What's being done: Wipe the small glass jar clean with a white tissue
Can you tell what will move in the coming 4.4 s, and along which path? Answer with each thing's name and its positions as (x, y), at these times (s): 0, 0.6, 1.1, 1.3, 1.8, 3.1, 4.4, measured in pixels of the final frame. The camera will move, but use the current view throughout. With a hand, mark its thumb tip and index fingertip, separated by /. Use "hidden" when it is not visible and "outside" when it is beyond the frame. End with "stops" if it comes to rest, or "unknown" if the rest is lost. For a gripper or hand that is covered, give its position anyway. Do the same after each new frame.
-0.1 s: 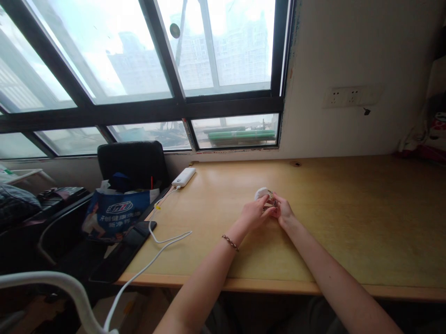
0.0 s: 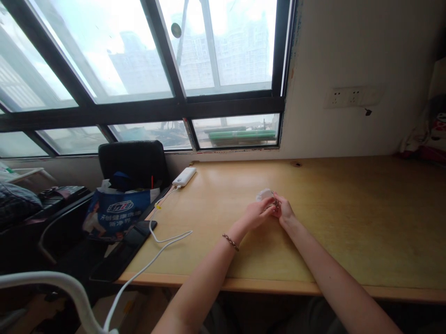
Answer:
small faceted glass jar: (272, 202) (272, 199) (266, 197) (266, 195) (273, 197) (271, 197) hidden
white tissue: (264, 195) (260, 190) (254, 192) (252, 191) (264, 191) (255, 190) (271, 196)
left hand: (274, 208)/(276, 200) (269, 204)/(270, 194) (276, 211)/(262, 188) (274, 207)/(262, 187) (278, 210)/(272, 189) (263, 198)/(265, 188) (286, 220)/(283, 197)
right hand: (274, 194)/(272, 196) (276, 192)/(271, 196) (273, 195)/(262, 196) (279, 190)/(271, 195) (278, 192)/(278, 195) (280, 193)/(280, 193) unknown

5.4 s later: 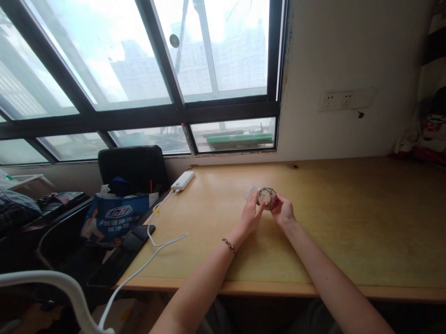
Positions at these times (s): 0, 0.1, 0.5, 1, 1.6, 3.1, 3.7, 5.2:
white tissue: (250, 193) (250, 191) (265, 197) (257, 194) (265, 196) (269, 199) (259, 204) (253, 205)
left hand: (264, 204)/(260, 190) (266, 205)/(262, 190) (277, 218)/(278, 199) (270, 209)/(269, 194) (274, 216)/(276, 199) (280, 219)/(278, 199) (255, 195)/(264, 195) (256, 198)/(257, 199)
right hand: (276, 195)/(277, 195) (275, 194)/(276, 196) (279, 195)/(279, 194) (281, 195)/(281, 193) (277, 195)/(274, 193) (281, 196)/(281, 197) (269, 197)/(267, 202) (265, 202)/(262, 200)

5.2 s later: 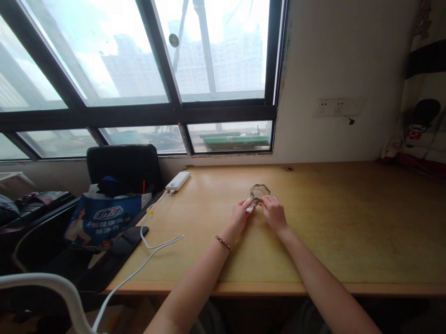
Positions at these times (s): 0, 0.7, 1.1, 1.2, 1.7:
small faceted glass jar: (260, 194) (308, 180) (318, 182) stops
white tissue: (250, 206) (257, 202) (258, 202) stops
right hand: (261, 203)/(258, 201) (310, 185)/(310, 185) (321, 184)/(319, 185) (321, 185)/(320, 185) (323, 184)/(322, 181)

